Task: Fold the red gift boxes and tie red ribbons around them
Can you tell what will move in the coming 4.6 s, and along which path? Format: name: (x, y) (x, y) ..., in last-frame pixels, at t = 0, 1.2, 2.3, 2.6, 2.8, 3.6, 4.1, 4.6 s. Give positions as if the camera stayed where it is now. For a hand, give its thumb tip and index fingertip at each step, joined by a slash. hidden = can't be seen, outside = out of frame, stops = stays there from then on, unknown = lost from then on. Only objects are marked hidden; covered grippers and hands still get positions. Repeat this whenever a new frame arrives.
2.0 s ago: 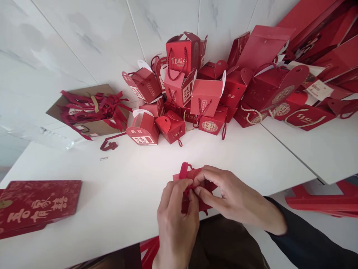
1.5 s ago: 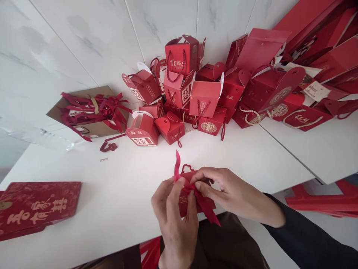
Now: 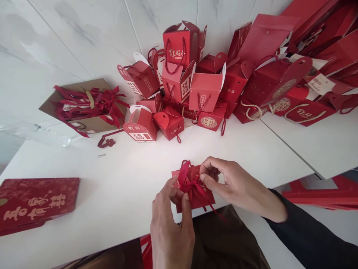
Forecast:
left hand: (181, 197)/(177, 179) (184, 198)/(184, 195) (179, 198)/(181, 202) (184, 197)/(181, 202) (184, 195)/(182, 205) (176, 196)/(176, 200) (172, 203)/(180, 200) (169, 204)/(176, 200)
right hand: (202, 175)/(204, 181) (197, 170)/(199, 176) (198, 169)/(203, 179) (196, 170)/(209, 178) (197, 173)/(208, 176) (198, 172)/(205, 171) (198, 169)/(201, 173) (200, 170)/(199, 170)

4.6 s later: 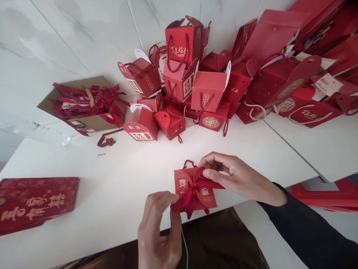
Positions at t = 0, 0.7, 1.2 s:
red satin ribbon: (193, 187) (194, 179) (194, 181)
left hand: (170, 206)/(177, 202) (193, 181)/(191, 184) (186, 200)/(186, 206)

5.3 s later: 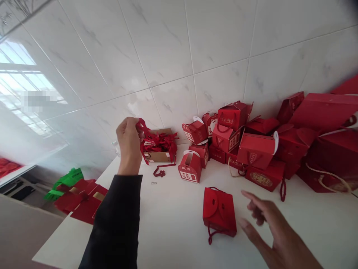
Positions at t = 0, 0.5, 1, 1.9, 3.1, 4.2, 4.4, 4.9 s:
plain red gift box with cord handles: (219, 211) (219, 211) (228, 221) (232, 224) (232, 225) (226, 227) stops
red satin ribbon: (143, 133) (264, 217) outside (257, 219) (256, 223) (224, 220) (215, 222) (209, 223)
left hand: (139, 119)/(143, 126) (214, 205)/(218, 212) (223, 225)/(214, 199) (226, 228)/(231, 210) (229, 224)/(234, 218) (211, 225)/(204, 213) (214, 226)/(207, 215) (204, 219)/(205, 226)
right hand: (241, 217)/(240, 193) (277, 210)/(264, 212) (329, 173)/(312, 163) (244, 212)/(242, 215) (238, 212)/(245, 229) (221, 216)/(223, 221) (217, 220)/(220, 226) (221, 227)/(214, 209)

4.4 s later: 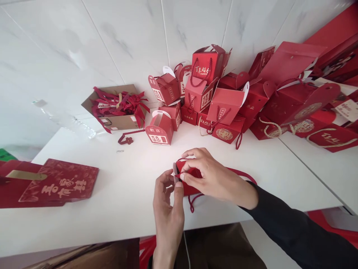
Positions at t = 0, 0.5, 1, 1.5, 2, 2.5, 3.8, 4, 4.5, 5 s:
plain red gift box with cord handles: (189, 178) (189, 178) (203, 181) stops
red satin ribbon: (180, 176) (174, 178) (175, 180) (183, 175) (193, 171) (191, 164) (195, 174) (198, 169) (198, 174) (198, 175)
left hand: (179, 180)/(174, 172) (169, 176)/(171, 182) (118, 195)/(109, 199) (179, 178)/(180, 166) (185, 172)/(189, 169) (202, 172)/(204, 175) (190, 172)/(193, 170) (189, 174)/(192, 175) stops
right hand: (183, 174)/(185, 178) (186, 179)/(180, 165) (212, 174)/(211, 162) (212, 161)/(210, 169) (209, 164)/(207, 158) (197, 168)/(186, 157) (200, 170)/(198, 176) (206, 160)/(201, 156) (205, 165)/(197, 151) (204, 166)/(199, 167)

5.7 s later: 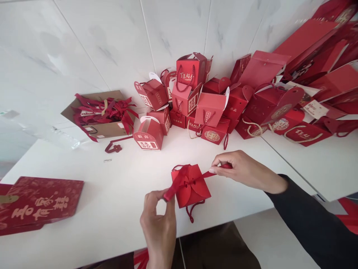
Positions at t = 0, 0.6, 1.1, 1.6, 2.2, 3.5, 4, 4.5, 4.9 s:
red satin ribbon: (187, 181) (187, 186) (190, 181) (185, 178) (183, 175) (179, 174) (182, 180) (185, 178) (189, 179)
left hand: (173, 191)/(171, 196) (165, 193)/(173, 187) (167, 181)/(177, 180) (171, 174)/(177, 178) (180, 179)/(179, 167) (180, 178)/(181, 181) (193, 185)/(196, 179) (184, 174)/(190, 182) (189, 181)/(189, 182)
right hand: (211, 168)/(216, 175) (205, 173)/(204, 174) (199, 165)/(198, 164) (190, 168)/(189, 167) (189, 178)/(185, 179) (199, 178)/(198, 186) (187, 180)/(182, 183) (191, 174)/(188, 175) (198, 189)/(184, 172)

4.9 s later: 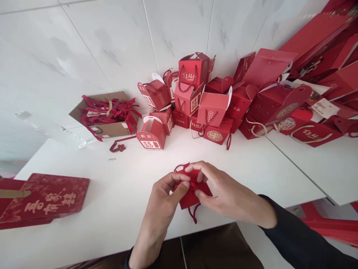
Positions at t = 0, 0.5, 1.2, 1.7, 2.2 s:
left hand: (190, 181)/(190, 181) (181, 181)/(186, 177) (180, 186)/(181, 180) (181, 186)/(183, 192) (180, 189)/(181, 190)
right hand: (199, 189)/(186, 172) (193, 180)/(185, 176) (193, 175)/(192, 182) (194, 175)/(194, 181) (193, 177)/(188, 179)

